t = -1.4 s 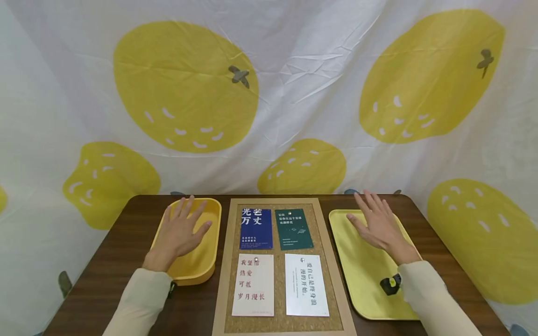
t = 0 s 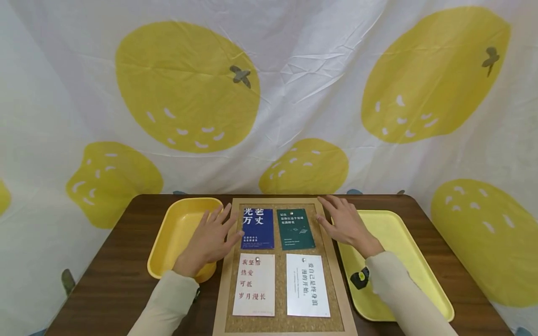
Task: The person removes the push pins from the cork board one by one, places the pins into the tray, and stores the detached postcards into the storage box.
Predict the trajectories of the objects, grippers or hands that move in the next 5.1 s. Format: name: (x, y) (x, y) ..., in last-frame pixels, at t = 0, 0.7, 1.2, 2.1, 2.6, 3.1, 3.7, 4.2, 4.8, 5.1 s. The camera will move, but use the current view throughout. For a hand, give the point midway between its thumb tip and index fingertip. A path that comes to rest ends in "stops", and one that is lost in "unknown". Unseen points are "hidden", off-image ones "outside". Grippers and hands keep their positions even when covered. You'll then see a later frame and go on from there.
left hand: (246, 219) (263, 230) (273, 236) (275, 241) (274, 245) (273, 247) stops
right hand: (318, 205) (303, 204) (293, 205) (277, 209) (271, 209) (266, 208) (264, 209) (260, 211) stops

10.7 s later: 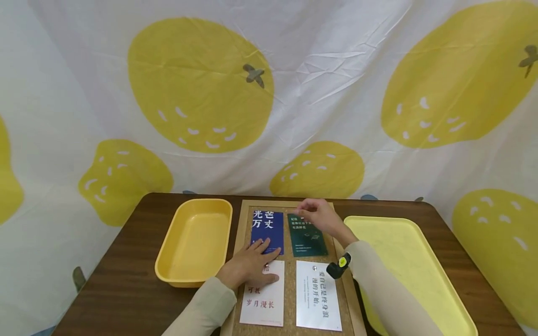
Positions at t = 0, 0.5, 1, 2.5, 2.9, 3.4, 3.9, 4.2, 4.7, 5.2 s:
small push pin: (297, 212) (313, 213) (330, 215) (360, 232) (363, 236) (365, 241) stops
right hand: (298, 209) (314, 211) (330, 213) (359, 228) (361, 231) stops

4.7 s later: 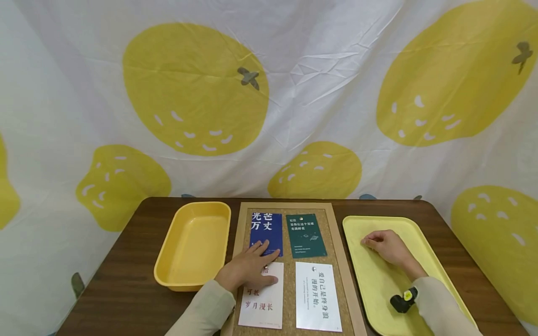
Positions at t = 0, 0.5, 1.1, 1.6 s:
right hand: (360, 237) (362, 235) (353, 229) (335, 225)

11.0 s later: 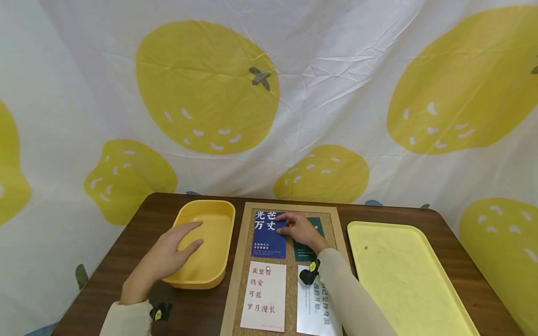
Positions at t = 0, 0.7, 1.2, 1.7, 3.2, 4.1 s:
left hand: (210, 228) (185, 228) (175, 229) (172, 232) (186, 237) (187, 242)

